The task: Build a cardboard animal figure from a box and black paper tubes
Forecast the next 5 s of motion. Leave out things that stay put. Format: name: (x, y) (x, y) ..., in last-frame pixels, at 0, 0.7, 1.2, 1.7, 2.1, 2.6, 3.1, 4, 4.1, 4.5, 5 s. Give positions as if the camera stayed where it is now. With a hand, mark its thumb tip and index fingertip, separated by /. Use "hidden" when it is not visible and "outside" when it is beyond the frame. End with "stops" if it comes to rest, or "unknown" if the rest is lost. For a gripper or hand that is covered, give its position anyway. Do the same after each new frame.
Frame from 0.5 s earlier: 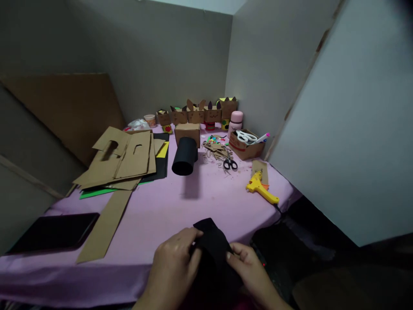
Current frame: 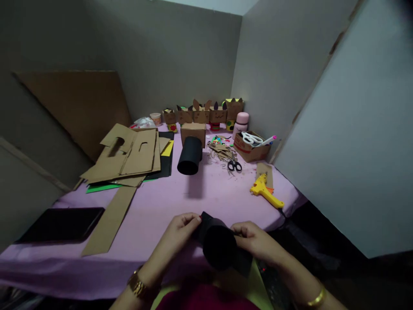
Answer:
short black paper tube on a flat black paper base: (219, 245) (207, 228) (210, 227) (211, 225) (211, 222) (213, 220) (216, 222) (211, 220) (211, 220) (210, 220) (215, 222)
left hand: (205, 216)/(205, 228) (198, 218)/(198, 223) (197, 217)/(196, 225) (197, 216)/(195, 224) (197, 215)/(197, 223) (192, 222)/(192, 208) (208, 236)/(196, 207) (200, 241)/(198, 209) (200, 241)/(198, 210) (199, 242)/(201, 216) (200, 246)/(200, 215)
right hand: (226, 237)/(231, 245) (212, 232)/(208, 225) (216, 230)/(217, 243) (216, 230)/(215, 241) (210, 227)/(209, 235) (234, 210)/(229, 201) (212, 239)/(221, 201) (210, 227)/(210, 236) (210, 227)/(210, 236) (208, 230)/(208, 237) (229, 208)/(222, 193)

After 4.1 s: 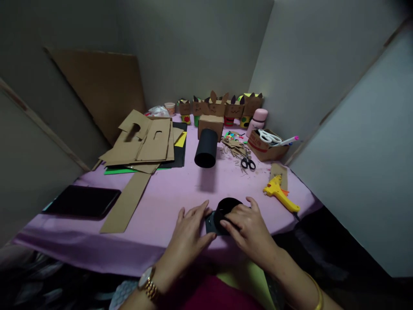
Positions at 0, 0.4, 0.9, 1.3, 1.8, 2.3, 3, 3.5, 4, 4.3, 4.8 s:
short black paper tube on a flat black paper base: (223, 214) (223, 213) (227, 216) (220, 228) (219, 229) (217, 228) (220, 224) (228, 216) (225, 215) (227, 218) (230, 241)
left hand: (210, 233)/(210, 202) (210, 233)/(212, 208) (211, 237)/(214, 207) (209, 239)/(216, 215) (209, 241)/(213, 213) (209, 241)/(209, 212) (210, 240)/(208, 209) (208, 232)/(208, 209) (207, 232)/(208, 206) (200, 224)/(200, 202) (209, 224)/(214, 226)
right hand: (223, 220)/(223, 229) (221, 222)/(221, 229) (248, 204)/(239, 188) (208, 208)/(206, 185) (205, 209)/(204, 184) (197, 208)/(197, 186) (209, 198)/(206, 177) (248, 210)/(249, 205) (246, 215)/(248, 216) (250, 215)/(246, 215) (251, 230)/(246, 230)

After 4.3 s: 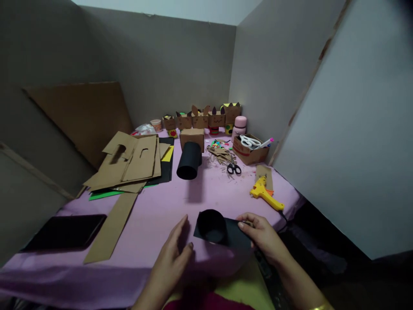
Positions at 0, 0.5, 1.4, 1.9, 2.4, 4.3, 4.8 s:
short black paper tube on a flat black paper base: (215, 228) (217, 252) (216, 262) (209, 266) (207, 257) (200, 250) (186, 236)
left hand: (188, 239)/(188, 216) (195, 238)/(201, 239) (194, 258)/(207, 255) (188, 247)/(207, 254) (186, 258)/(201, 228) (183, 264)/(189, 237) unknown
right hand: (236, 222)/(235, 223) (236, 237)/(234, 238) (238, 236)/(237, 250) (225, 224)/(226, 244) (230, 233)/(219, 217) (223, 298)/(216, 221) (229, 165)/(231, 163)

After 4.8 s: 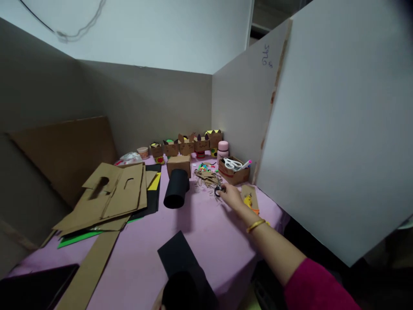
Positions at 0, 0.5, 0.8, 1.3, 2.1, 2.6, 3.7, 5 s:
short black paper tube on a flat black paper base: (178, 274) (165, 262) (159, 256) (166, 261) (185, 263) (194, 273) (186, 278) (171, 305)
black-handled scissors: (219, 189) (219, 189) (219, 189) (219, 189) (219, 189) (219, 189) (218, 189) (233, 307)
right hand: (218, 188)/(219, 186) (206, 214)/(208, 204) (201, 220)/(202, 217) (199, 224)/(190, 223) (201, 265)/(197, 234) (214, 275)/(204, 239) (215, 187)/(218, 183) outside/(219, 301)

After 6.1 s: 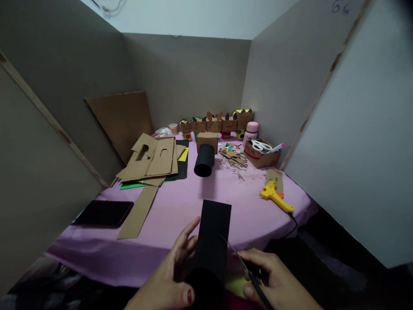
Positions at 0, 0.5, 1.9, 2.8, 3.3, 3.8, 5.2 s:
black-handled scissors: (249, 272) (250, 270) (246, 266) (246, 266) (246, 266) (251, 267) (244, 264)
left hand: (184, 292)/(200, 218) (188, 291)/(204, 219) (199, 285)/(208, 218) (201, 285)/(210, 219) (195, 274)/(208, 218) (197, 275)/(210, 217) (205, 276)/(211, 220)
right hand: (241, 292)/(234, 276) (243, 294)/(234, 278) (249, 286)/(235, 267) unknown

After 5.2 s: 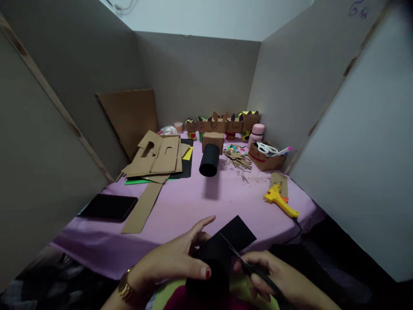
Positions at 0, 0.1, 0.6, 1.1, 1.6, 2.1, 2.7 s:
short black paper tube on a flat black paper base: (214, 266) (214, 267) (214, 268) (212, 255) (208, 236) (201, 224) (223, 223)
black-handled scissors: (247, 266) (247, 266) (248, 265) (247, 255) (240, 237) (245, 216) (251, 224)
left hand: (208, 276)/(214, 220) (210, 278)/(215, 220) (211, 278)/(216, 219) (211, 254)/(216, 212) (206, 227)/(213, 203) (197, 209)/(201, 196) (217, 217)/(204, 199)
right hand: (249, 281)/(235, 273) (249, 280)/(235, 272) (249, 279)/(239, 278) (245, 271)/(237, 265) (235, 248)/(233, 247) (238, 220)/(236, 218) (236, 235)/(244, 207)

